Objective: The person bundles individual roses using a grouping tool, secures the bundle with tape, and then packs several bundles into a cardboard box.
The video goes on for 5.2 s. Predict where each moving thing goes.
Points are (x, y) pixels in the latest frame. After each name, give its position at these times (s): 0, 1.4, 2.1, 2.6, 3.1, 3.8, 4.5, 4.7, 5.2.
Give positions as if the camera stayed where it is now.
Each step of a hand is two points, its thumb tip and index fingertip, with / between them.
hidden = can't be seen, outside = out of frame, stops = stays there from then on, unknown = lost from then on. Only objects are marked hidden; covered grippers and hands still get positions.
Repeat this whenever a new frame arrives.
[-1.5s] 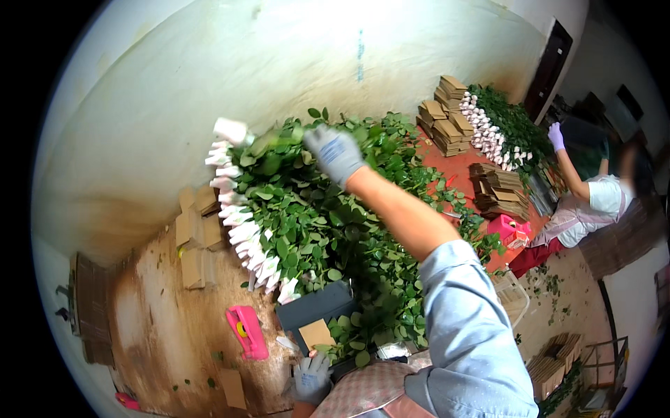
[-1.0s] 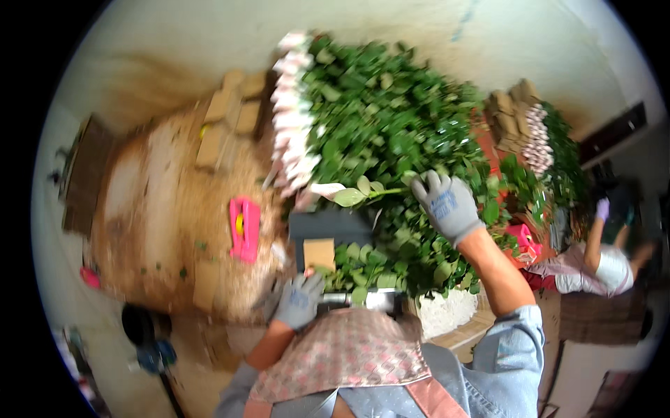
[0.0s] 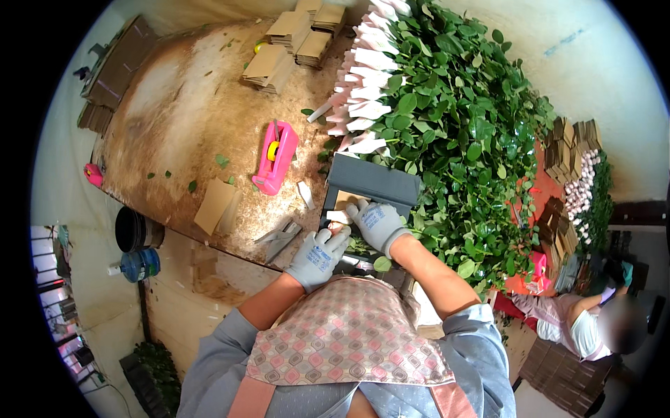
long-stemmed pink rose: hidden hidden hidden (458, 38) hidden (446, 152) (410, 215) (385, 216) (393, 219)
left hand: (337, 260)/(346, 243) (336, 255)/(349, 234) (329, 254)/(341, 231) (316, 256)/(330, 232) (311, 231)/(332, 217) (328, 244)/(339, 226) (341, 251)/(354, 227) (338, 254)/(348, 230) (329, 213)/(336, 198)
right hand: (359, 218)/(355, 210) (358, 223)/(356, 218) (478, 47)/(475, 41) (463, 44)/(459, 46) (593, 47)/(596, 34) (476, 175)/(475, 167) (448, 228)/(452, 223) (403, 223)/(401, 211) (361, 211)/(359, 202)

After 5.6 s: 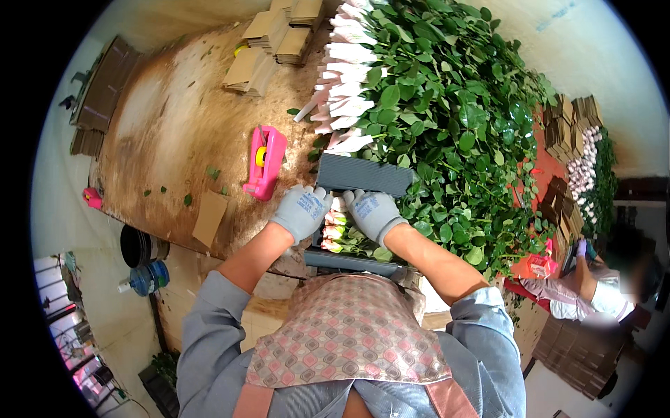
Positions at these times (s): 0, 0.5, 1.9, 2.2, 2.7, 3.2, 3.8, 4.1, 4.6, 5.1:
long-stemmed pink rose: hidden hidden (443, 20) outside outside outside (594, 52) (601, 142) (503, 188) (466, 189)
leafy rose with white bud sleeve: hidden hidden hidden outside (441, 117) (445, 154) (462, 137) (503, 26) outside outside
left hand: (319, 206)/(321, 203) (311, 227)/(314, 214) (333, 246)/(341, 218) (334, 249)/(342, 221) (339, 237)/(347, 217) (346, 232)/(353, 212) (424, 125)/(423, 119) outside outside outside
right hand: (356, 208)/(355, 199) (360, 208)/(355, 199) (461, 30)/(458, 31) (502, 13)/(504, 8) (534, 14)/(535, 4) (576, 32)/(580, 21) (623, 100)/(630, 90) (618, 194)/(629, 185) (539, 215)/(545, 199) (510, 216)/(513, 198)

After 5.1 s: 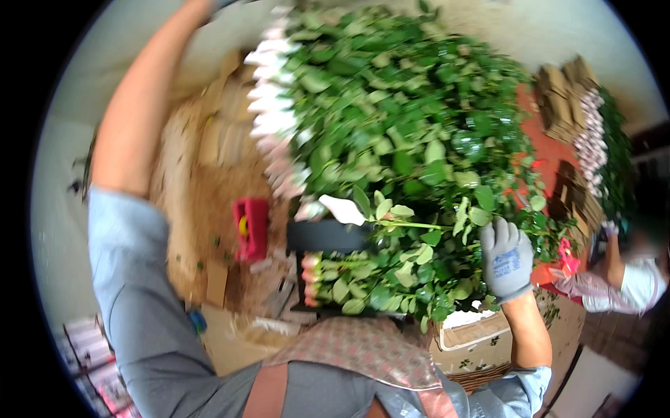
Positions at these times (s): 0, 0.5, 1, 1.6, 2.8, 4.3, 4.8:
long-stemmed pink rose: (429, 227) (381, 253) (382, 245) (374, 253) (362, 241) stops
left hand: outside (248, 213)/(254, 201) (302, 260)/(304, 250) (298, 257)/(299, 255) (326, 258)/(316, 249) (325, 312)/(320, 304) (320, 312)/(320, 302)
right hand: (488, 243)/(488, 222) (423, 254)/(420, 247) (419, 242)/(422, 236) (334, 255)/(333, 248) (327, 255)/(322, 247) (335, 288)/(332, 275) (335, 291)/(334, 286)

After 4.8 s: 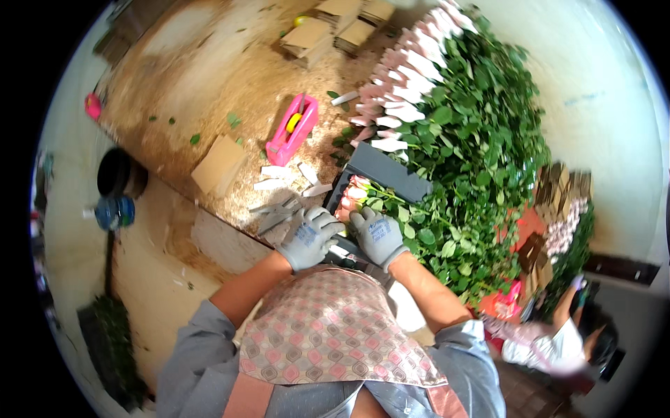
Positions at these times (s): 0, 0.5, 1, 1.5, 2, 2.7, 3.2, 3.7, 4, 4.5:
bunch of white foam bud sleeves: (289, 179) (289, 179) (289, 179) (289, 179) (289, 179) (289, 179) (283, 180) (274, 174) (274, 191) hidden
left hand: (333, 241)/(342, 230) (330, 243)/(340, 231) (330, 242)/(347, 229) (335, 246)/(351, 229) (345, 232)/(354, 216) (347, 233)/(356, 215) (312, 194)/(313, 182) (279, 187)/(282, 181) (271, 193)/(269, 182) (218, 193)/(209, 167)
right hand: (359, 227)/(359, 222) (353, 229)/(351, 220) (366, 213)/(366, 203) (364, 218)/(359, 205) (367, 216)/(366, 202) (371, 205)/(371, 197) (367, 204)/(370, 198) (368, 208)/(373, 190) (368, 212)/(372, 197) (363, 218)/(370, 204)

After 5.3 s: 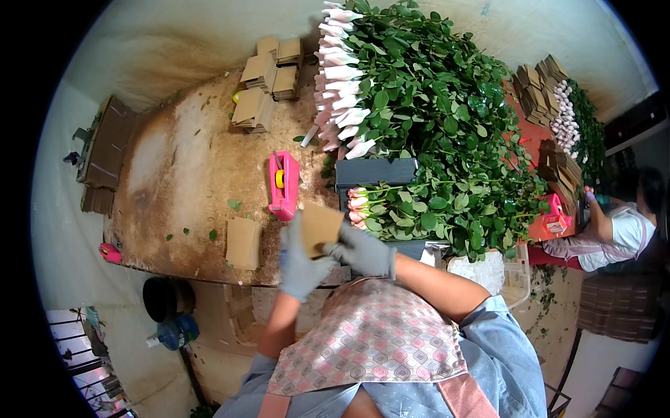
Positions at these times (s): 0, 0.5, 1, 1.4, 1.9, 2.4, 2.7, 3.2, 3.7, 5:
small brown cardboard piece: (320, 229) (369, 214) (365, 213) (365, 215) (370, 215) (362, 197) (362, 197) hidden hidden hidden
grey metal plier stapler: (308, 257) (308, 257) (308, 257) (308, 257) (308, 257) (308, 257) (308, 257) (308, 257) (308, 257) (318, 231)
left hand: (338, 256)/(299, 215) (360, 218)/(360, 199) (359, 234)/(358, 208) (360, 233)/(363, 204) (366, 230)/(368, 201) (330, 224)/(338, 211) (374, 250)/(380, 236) (366, 253)/(378, 237) (371, 256)/(375, 248) (306, 244)/(318, 230)
right hand: (325, 248)/(320, 231) (375, 210)/(383, 213) (373, 223)/(370, 200) (376, 250)/(369, 224) (394, 255)/(390, 245) (381, 212)/(386, 209) (385, 195)/(385, 177) (381, 198)/(376, 193) (382, 235)/(382, 231) (374, 235)/(359, 220)

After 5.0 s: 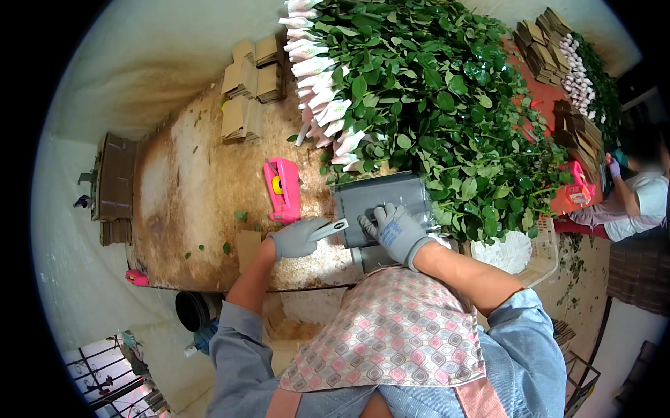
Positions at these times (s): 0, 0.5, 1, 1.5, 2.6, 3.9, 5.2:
grey metal plier stapler: (326, 231) (338, 229) (329, 193) (348, 190) (349, 234) (453, 214) (474, 205)
left hand: (314, 246)/(325, 230) (325, 241)/(328, 229) (320, 188)/(321, 184) (335, 187)/(334, 186) (346, 245)/(345, 240) (384, 246)/(397, 219) (390, 243)/(400, 217)
right hand: (381, 231)/(365, 216) (389, 228)/(376, 214) (402, 223)/(387, 210) (404, 219)/(390, 208) (402, 222)/(389, 206) (463, 231)/(468, 219) (479, 226)/(485, 210)

